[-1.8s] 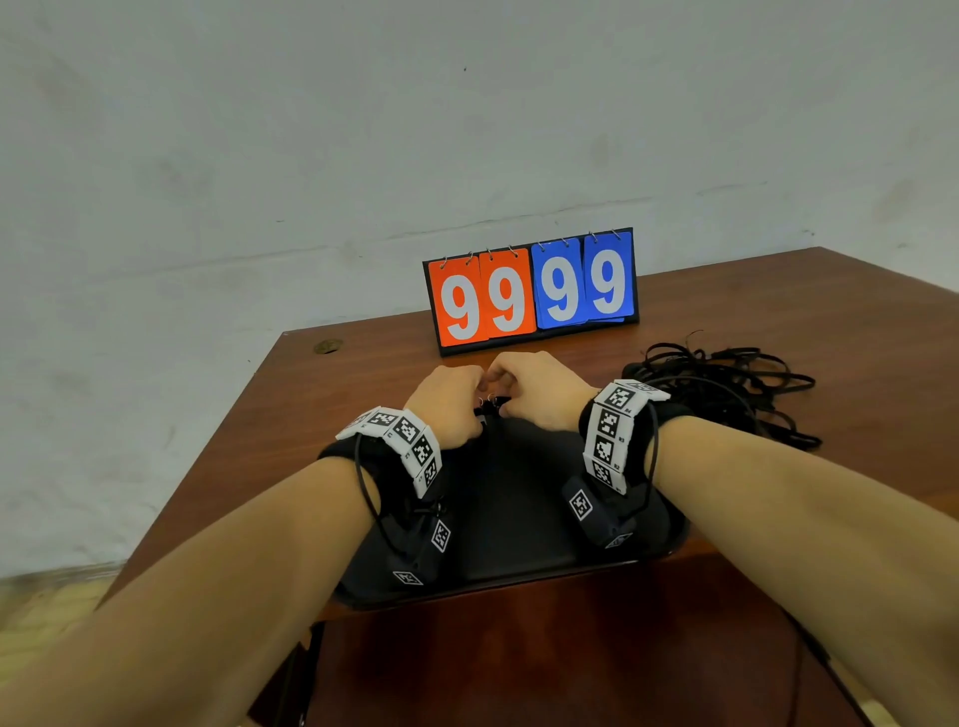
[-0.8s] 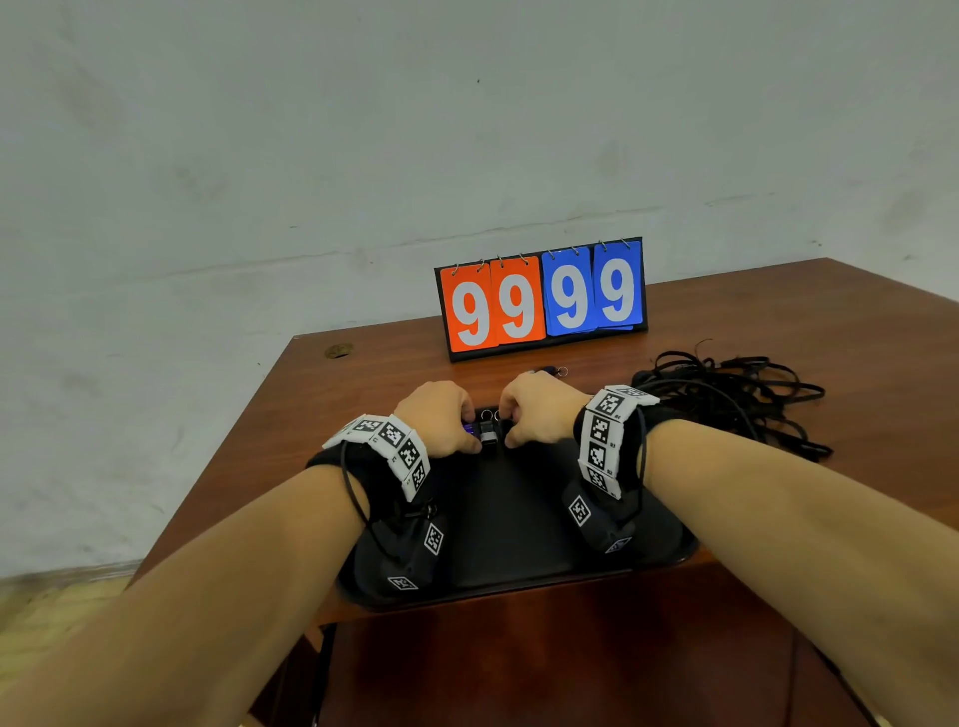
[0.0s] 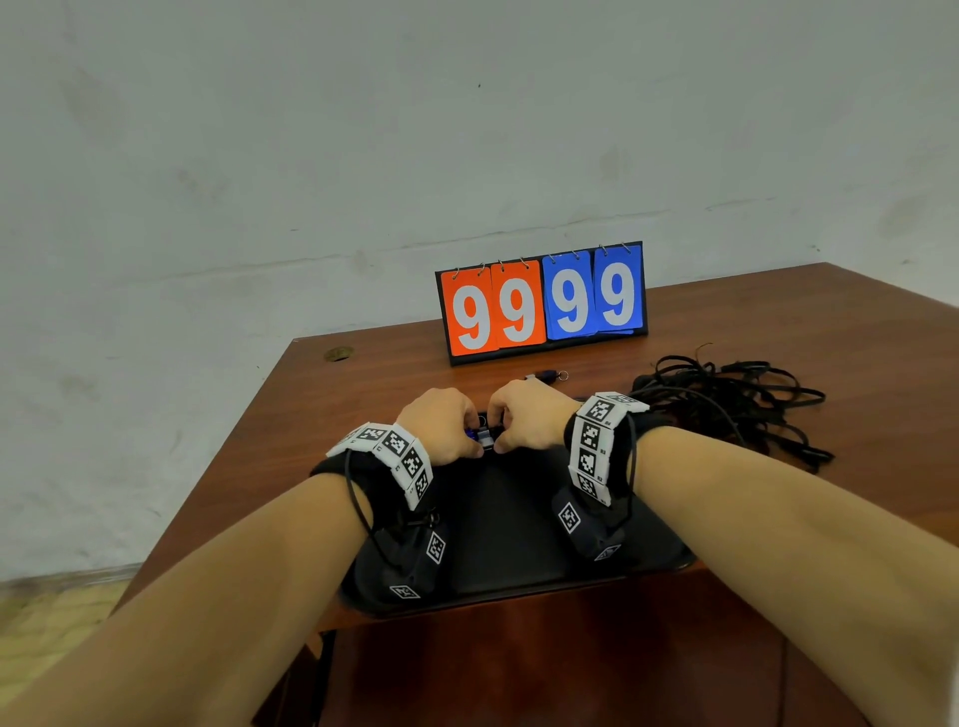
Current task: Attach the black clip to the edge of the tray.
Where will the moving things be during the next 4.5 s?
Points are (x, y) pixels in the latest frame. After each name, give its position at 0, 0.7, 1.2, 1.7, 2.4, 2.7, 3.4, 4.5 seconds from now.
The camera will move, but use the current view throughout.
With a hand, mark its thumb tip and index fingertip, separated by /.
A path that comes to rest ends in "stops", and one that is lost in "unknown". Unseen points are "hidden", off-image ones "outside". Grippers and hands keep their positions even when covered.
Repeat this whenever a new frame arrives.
black binder clip: (548, 376) (543, 378) (536, 377) (536, 368) (530, 387) (522, 389) (507, 426) (509, 431)
left hand: (483, 451)/(475, 427) (522, 390)/(524, 386) (515, 390)/(519, 384) (508, 382)/(510, 357) (521, 388)/(520, 382) (521, 391)/(514, 382) (480, 416)/(496, 400) (468, 448)/(470, 427)
right hand: (492, 447)/(491, 423) (559, 381)/(551, 371) (529, 391)/(535, 393) (545, 377)/(536, 368) (536, 386)/(530, 375) (528, 385)/(525, 377) (514, 432)/(522, 417) (517, 446)/(503, 416)

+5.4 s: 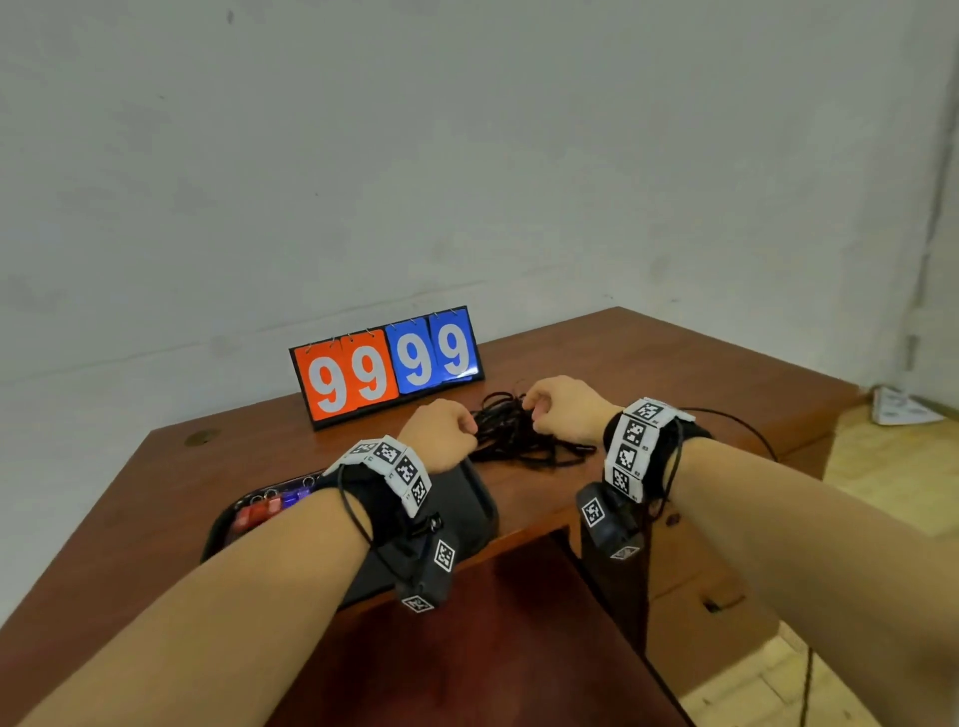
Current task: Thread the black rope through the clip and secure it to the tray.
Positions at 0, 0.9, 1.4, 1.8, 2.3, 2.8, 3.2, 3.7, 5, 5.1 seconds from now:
black rope: hidden (541, 441) (534, 378) (528, 364) (555, 382) (553, 408) (539, 388) (489, 347) (408, 400) (402, 409)
left hand: (473, 439)/(476, 432) (492, 441)/(500, 440) (501, 401)/(499, 380) (523, 399)/(520, 392) (578, 415)/(571, 422) (552, 396)/(558, 404) (541, 366)/(544, 373) (416, 343)/(427, 346) (331, 373)/(345, 374) (351, 370)/(364, 373)
right hand: (541, 424)/(525, 411) (564, 455)/(559, 450) (542, 365)/(540, 363) (536, 352)/(533, 351) (556, 355)/(552, 354) (604, 379)/(605, 363) (549, 373)/(530, 362) (555, 351)/(545, 351) (587, 397)/(584, 399) (573, 404)/(567, 396)

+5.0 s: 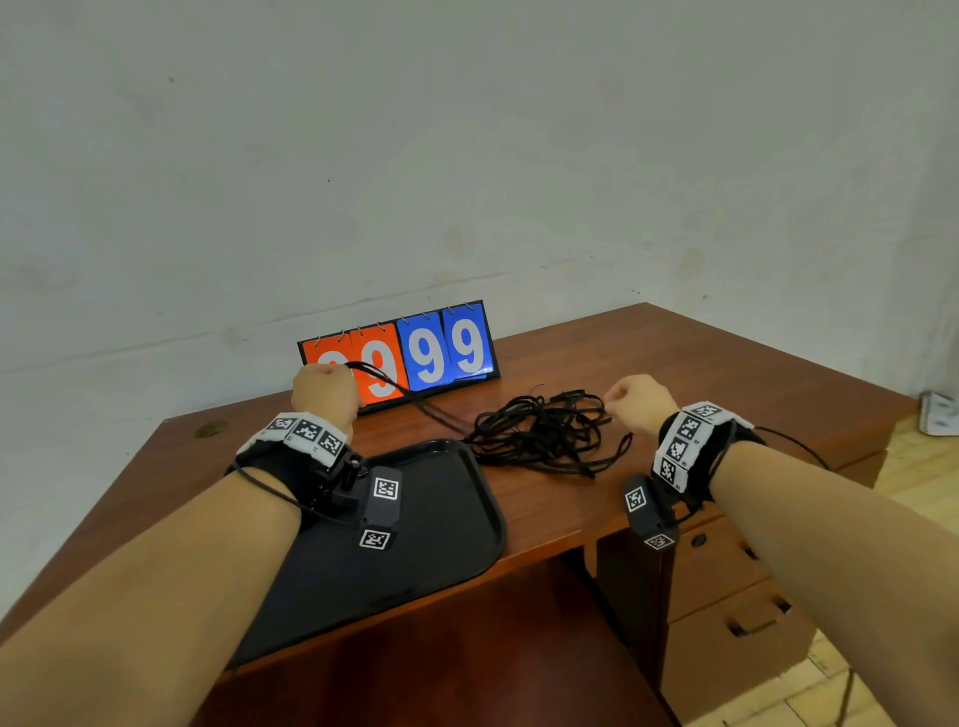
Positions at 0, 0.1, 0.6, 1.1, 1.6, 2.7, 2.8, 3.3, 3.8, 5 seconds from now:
black rope: (417, 400) (409, 411) (413, 422) (250, 471) (251, 560) (281, 601) (280, 600) (324, 558) stops
left hand: (334, 372)/(349, 373) (355, 370)/(368, 374) (406, 367)/(411, 371) (232, 451)/(235, 448) (173, 557)/(187, 555) (176, 593)/(183, 594) (179, 593)/(184, 593) (208, 547)/(212, 534) (445, 461)/(447, 457) (540, 436)/(546, 424)
right hand: (608, 404)/(604, 406) (593, 412)/(586, 402) (406, 394)/(398, 358) (412, 414)/(395, 417) (463, 466)/(459, 471) (489, 484)/(485, 493) (488, 482)/(484, 490) (506, 463)/(504, 470) (618, 442)/(610, 446) (610, 410)/(604, 417)

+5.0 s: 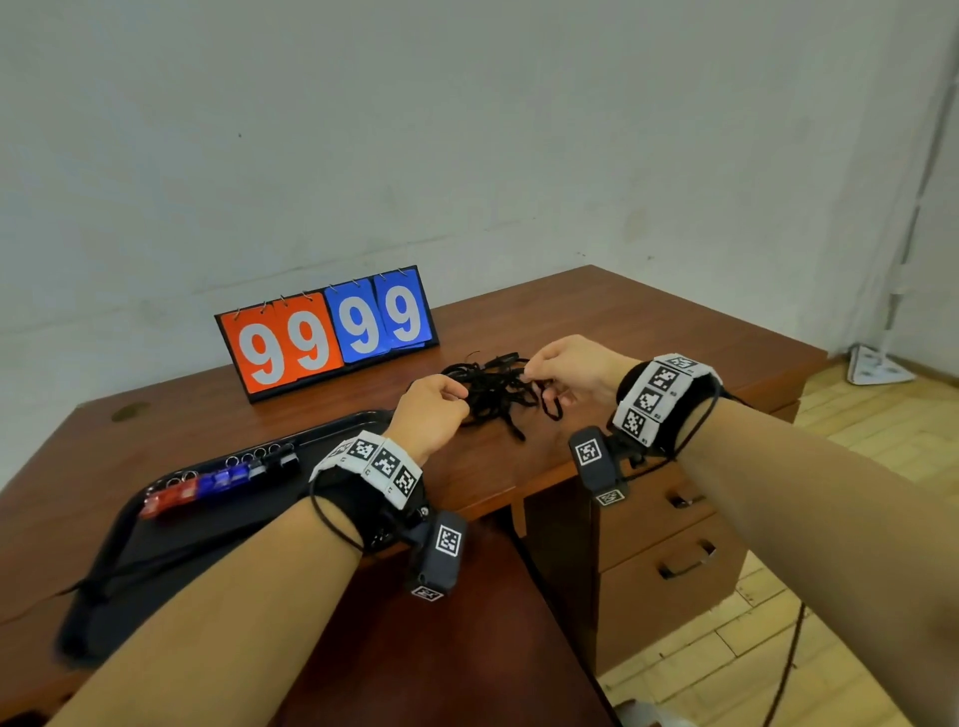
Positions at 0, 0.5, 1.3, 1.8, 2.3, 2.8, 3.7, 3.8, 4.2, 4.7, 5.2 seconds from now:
black rope: (539, 393) (507, 341) (485, 289) (494, 294) (494, 330) (476, 352) (508, 327) (509, 328) (547, 314) (561, 318) (476, 339)
left hand: (462, 403)/(468, 390) (464, 378)/(467, 361) (498, 341)/(504, 329) (453, 346)/(467, 352) (446, 343)/(459, 348) (475, 348)/(484, 355) (497, 337)/(489, 312) (503, 343)/(492, 311) (498, 360)/(490, 347) (486, 356)/(479, 338) (471, 322)/(480, 336)
right hand: (530, 373)/(525, 381) (527, 309)/(523, 310) (500, 235)/(482, 227) (556, 269)/(542, 264) (556, 339)/(546, 331) (482, 351)/(473, 343) (538, 305)/(511, 298) (529, 302)/(512, 301) (545, 289)/(543, 291) (548, 299)/(535, 295) (490, 347)/(474, 336)

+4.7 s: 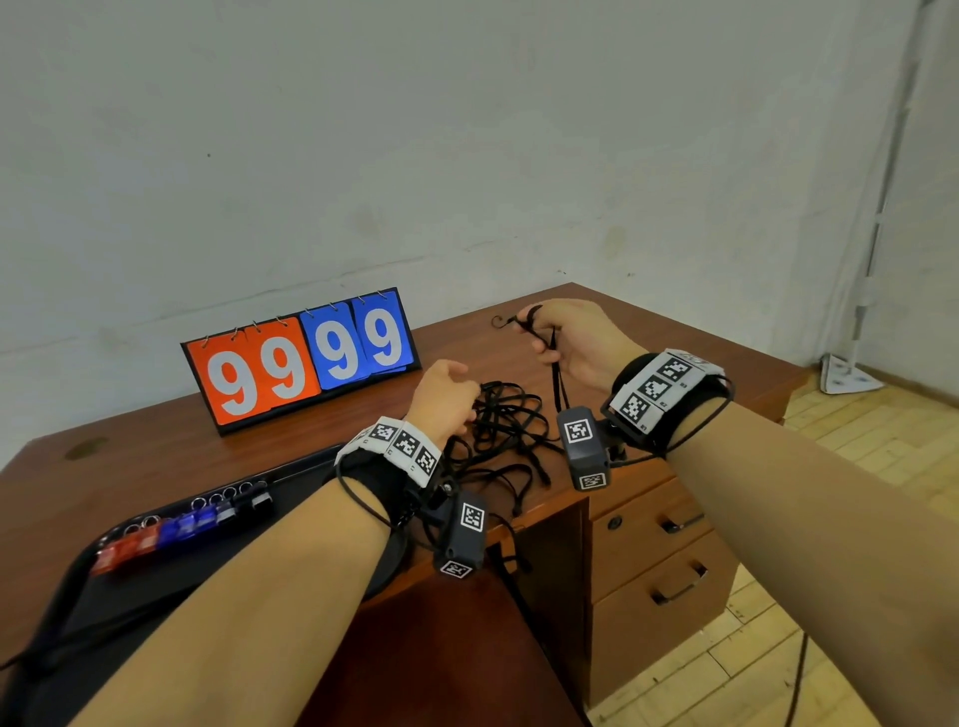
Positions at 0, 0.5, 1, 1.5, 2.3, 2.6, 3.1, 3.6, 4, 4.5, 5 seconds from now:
black rope: (551, 352) (465, 378) (286, 443) (99, 536) (139, 634) (142, 635) (186, 626) stops
black rope: hidden hidden hidden hidden hidden hidden hidden hidden (476, 520) (491, 520) (505, 464)
left hand: (471, 385)/(464, 365) (455, 352)/(465, 366) (295, 397)/(299, 397) (57, 495)/(63, 494) (18, 638)/(20, 640) (31, 650)/(25, 656) (68, 604)/(60, 603) (294, 503)/(303, 508) (413, 488)/(423, 498) (468, 501)/(478, 488) (471, 474)/(481, 472)
right hand: (535, 326)/(521, 322) (476, 378)/(460, 367) (369, 416)/(367, 426) (328, 448)/(324, 453) (386, 492)/(385, 497) (382, 502)/(379, 503) (386, 479)/(390, 476) (489, 460)/(482, 458) (506, 488)/(495, 481) (532, 478)/(524, 483) (514, 425)/(516, 428)

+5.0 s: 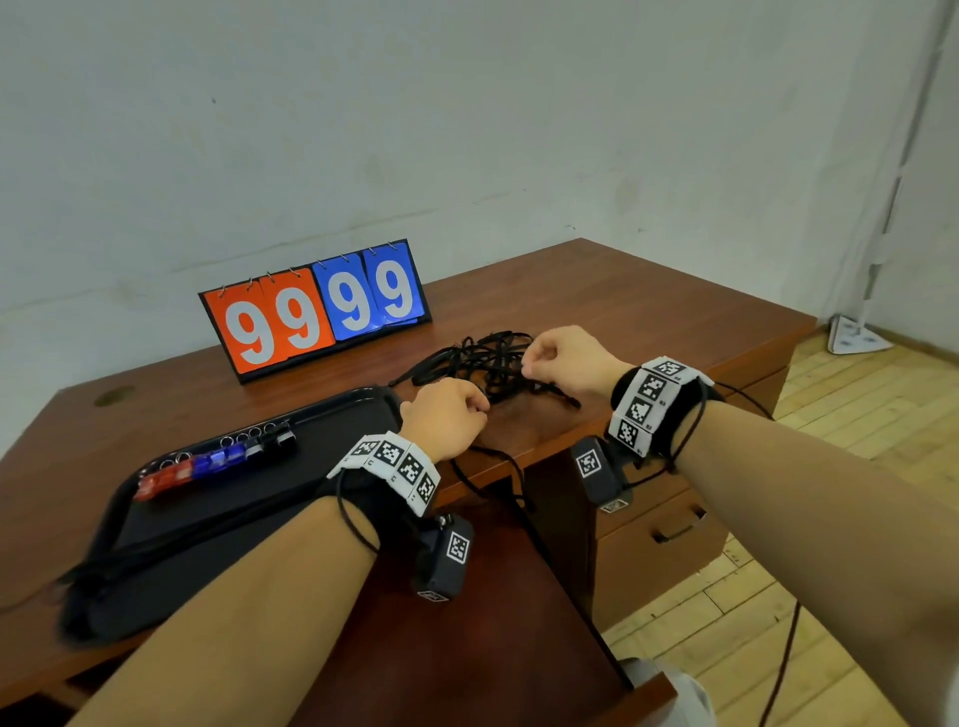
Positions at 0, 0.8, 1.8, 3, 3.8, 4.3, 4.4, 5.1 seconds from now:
black rope: (517, 402) (484, 337) (405, 312) (220, 455) (250, 491) (255, 496) (254, 498) (279, 488)
left hand: (484, 412)/(494, 410) (471, 286)/(476, 291) (276, 305)/(286, 303) outside (60, 535)/(74, 535) (76, 553)/(87, 549) (77, 555)/(87, 551) (203, 441)/(209, 433)
right hand: (526, 366)/(527, 369) (478, 294)/(477, 301) (526, 303)/(520, 307) (411, 389)/(402, 385) (412, 417)/(402, 418) (414, 421)/(406, 426) (414, 420)/(404, 428) (441, 359)/(431, 355)

